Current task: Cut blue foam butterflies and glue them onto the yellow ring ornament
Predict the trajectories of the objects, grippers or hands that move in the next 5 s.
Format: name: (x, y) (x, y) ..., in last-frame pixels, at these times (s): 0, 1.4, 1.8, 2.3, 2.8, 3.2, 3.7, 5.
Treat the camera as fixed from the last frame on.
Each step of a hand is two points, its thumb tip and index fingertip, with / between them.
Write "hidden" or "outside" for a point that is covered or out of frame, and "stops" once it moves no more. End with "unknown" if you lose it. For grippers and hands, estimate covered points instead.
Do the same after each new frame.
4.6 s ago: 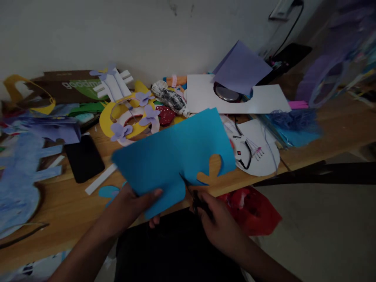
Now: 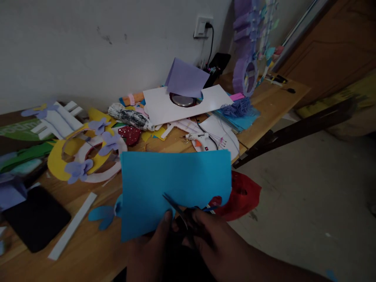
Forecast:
folded blue foam sheet: (172, 188) (172, 188) (181, 191) (181, 190) (185, 200) (179, 207) (157, 174) (157, 176)
small black-handled scissors: (185, 219) (183, 225) (181, 220) (184, 221) (187, 224) (184, 226) (185, 237) (191, 220)
left hand: (168, 210)/(164, 213) (158, 215)/(153, 239) (160, 209)/(161, 225) (152, 208)/(158, 226) (151, 216)/(152, 235) (142, 210)/(148, 207) (154, 203)/(153, 198) (157, 197)/(159, 193)
right hand: (192, 238)/(185, 234) (179, 238)/(177, 236) (180, 237)/(174, 228) (184, 235)/(176, 225) (186, 234)/(178, 221) (188, 233)/(185, 239) (196, 264)/(196, 257) (193, 236)/(196, 237)

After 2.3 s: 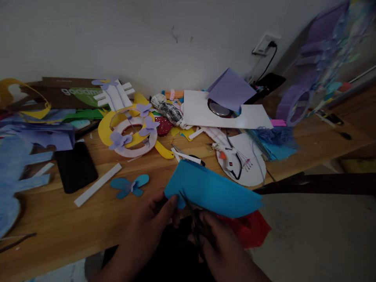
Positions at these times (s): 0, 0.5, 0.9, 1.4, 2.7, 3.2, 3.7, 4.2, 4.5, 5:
folded blue foam sheet: (210, 190) (210, 201) (207, 204) (186, 167) (178, 170) (181, 172) (182, 171) (187, 176) (187, 176) (191, 178)
small black-handled scissors: (196, 221) (196, 225) (194, 226) (196, 236) (200, 224) (195, 218) (195, 221) (193, 222) (194, 222) (194, 218)
left hand: (180, 195)/(179, 214) (175, 203)/(170, 219) (171, 193)/(176, 193) (181, 191)/(176, 187) (178, 188)/(178, 185) (180, 190)/(178, 192) (182, 191)/(185, 202) (187, 194)/(187, 195) stops
right hand: (194, 234)/(187, 221) (195, 235)/(188, 218) (197, 234)/(192, 238) (203, 267)/(205, 260) (199, 239)/(201, 241) (196, 233)/(196, 233) (193, 234)/(193, 232) (192, 231)/(190, 228) (192, 231)/(188, 224) (193, 231)/(189, 228)

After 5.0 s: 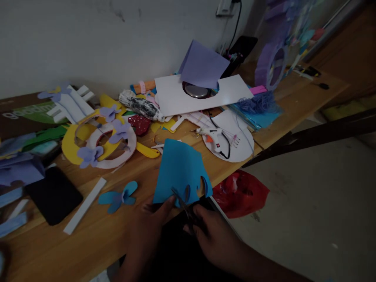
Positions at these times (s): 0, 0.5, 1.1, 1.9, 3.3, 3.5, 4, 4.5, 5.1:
folded blue foam sheet: (181, 172) (179, 169) (190, 179) (205, 204) (181, 196) (177, 200) stops
small black-handled scissors: (189, 213) (189, 207) (190, 210) (189, 213) (191, 195) (191, 190) (188, 188) (186, 187) (183, 186)
plain blue butterfly cutout: hidden hidden hidden hidden (156, 204) (153, 198) (127, 247) (134, 235) (106, 248)
left hand: (176, 195)/(176, 194) (178, 195)/(179, 205) (169, 196)/(168, 210) (164, 197)/(168, 201) (164, 194)/(170, 191) (148, 196)/(153, 194) (120, 234)/(120, 258) (128, 225)/(124, 247) (110, 232)/(114, 242)
right hand: (190, 226)/(186, 224) (191, 222)/(182, 213) (193, 223)/(187, 220) (190, 221)/(183, 217) (195, 198)/(192, 202) (205, 195)/(191, 191) (199, 189)/(196, 192) unknown

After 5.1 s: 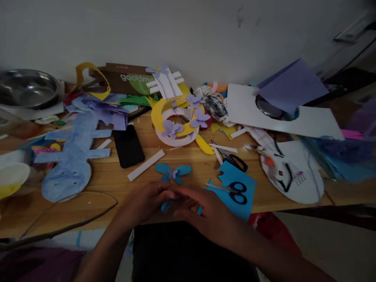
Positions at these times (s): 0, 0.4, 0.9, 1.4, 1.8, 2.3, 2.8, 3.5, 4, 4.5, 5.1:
folded blue foam sheet: (230, 197) (230, 197) (230, 197) (230, 197) (230, 197) (230, 197) (230, 197) (232, 201) (243, 217) (234, 223) (222, 232)
small black-handled scissors: (230, 190) (230, 190) (230, 190) (230, 190) (230, 190) (230, 190) (230, 187) (285, 216) (270, 229) (256, 199) (245, 185)
plain blue butterfly cutout: (172, 204) (165, 196) (173, 188) (170, 174) (173, 173) (173, 198) stops
left hand: (176, 193)/(173, 203) (171, 185)/(171, 195) (170, 188)/(171, 179) (163, 170)/(159, 163) (163, 168)/(165, 164) (162, 190)/(163, 186) (159, 207)/(162, 194) (226, 195)/(222, 172) (235, 209)/(229, 201) unknown
right hand: (174, 215)/(168, 194) (165, 211)/(162, 188) (177, 182)/(176, 179) (179, 173)/(178, 167) (183, 171)/(181, 166) (184, 193)/(181, 192) (221, 196)/(214, 188) (283, 226)/(278, 215) (259, 224)/(264, 220) (259, 205)/(254, 194) (264, 192)/(250, 176)

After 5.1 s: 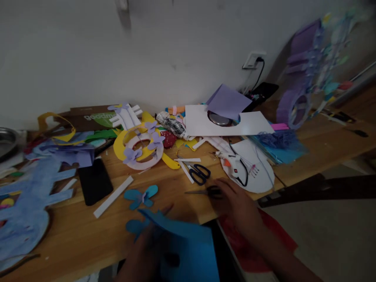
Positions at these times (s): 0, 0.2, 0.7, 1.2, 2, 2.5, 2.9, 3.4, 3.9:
folded blue foam sheet: (185, 247) (187, 224) (190, 243) (176, 248) (177, 192) (170, 218) (158, 200) (175, 209) (161, 191)
small black-handled scissors: (208, 192) (208, 192) (207, 193) (207, 193) (207, 193) (207, 193) (207, 193) (207, 193) (217, 200)
left hand: (168, 240)/(168, 220) (170, 228)/(167, 221) (161, 228)/(164, 229) (167, 226)/(170, 216) unknown
right hand: (224, 195)/(211, 183) (213, 196)/(205, 188) (199, 213)/(194, 215) (184, 216)/(175, 211) (203, 187)/(203, 184) (185, 205)/(187, 207) (179, 204)/(186, 212) (206, 217)/(203, 218) (222, 207)/(217, 202)

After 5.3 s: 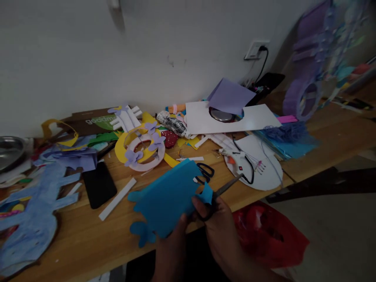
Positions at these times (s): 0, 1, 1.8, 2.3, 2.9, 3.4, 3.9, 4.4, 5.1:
folded blue foam sheet: (170, 196) (199, 195) (186, 200) (180, 199) (180, 199) (181, 185) (162, 181) (169, 183) (171, 185)
small black-handled scissors: (215, 198) (233, 214) (221, 211) (213, 206) (213, 206) (212, 192) (203, 223) (201, 219) (202, 219)
black smartphone: (99, 185) (96, 177) (103, 184) (102, 186) (102, 187) (95, 192) stops
right hand: (194, 196)/(198, 194) (209, 211)/(211, 203) (197, 214)/(201, 206) (190, 211)/(195, 206) (191, 212)/(194, 207) (193, 195)/(196, 193) (197, 230)/(200, 235) (195, 229)/(196, 231) (201, 232)/(201, 235)

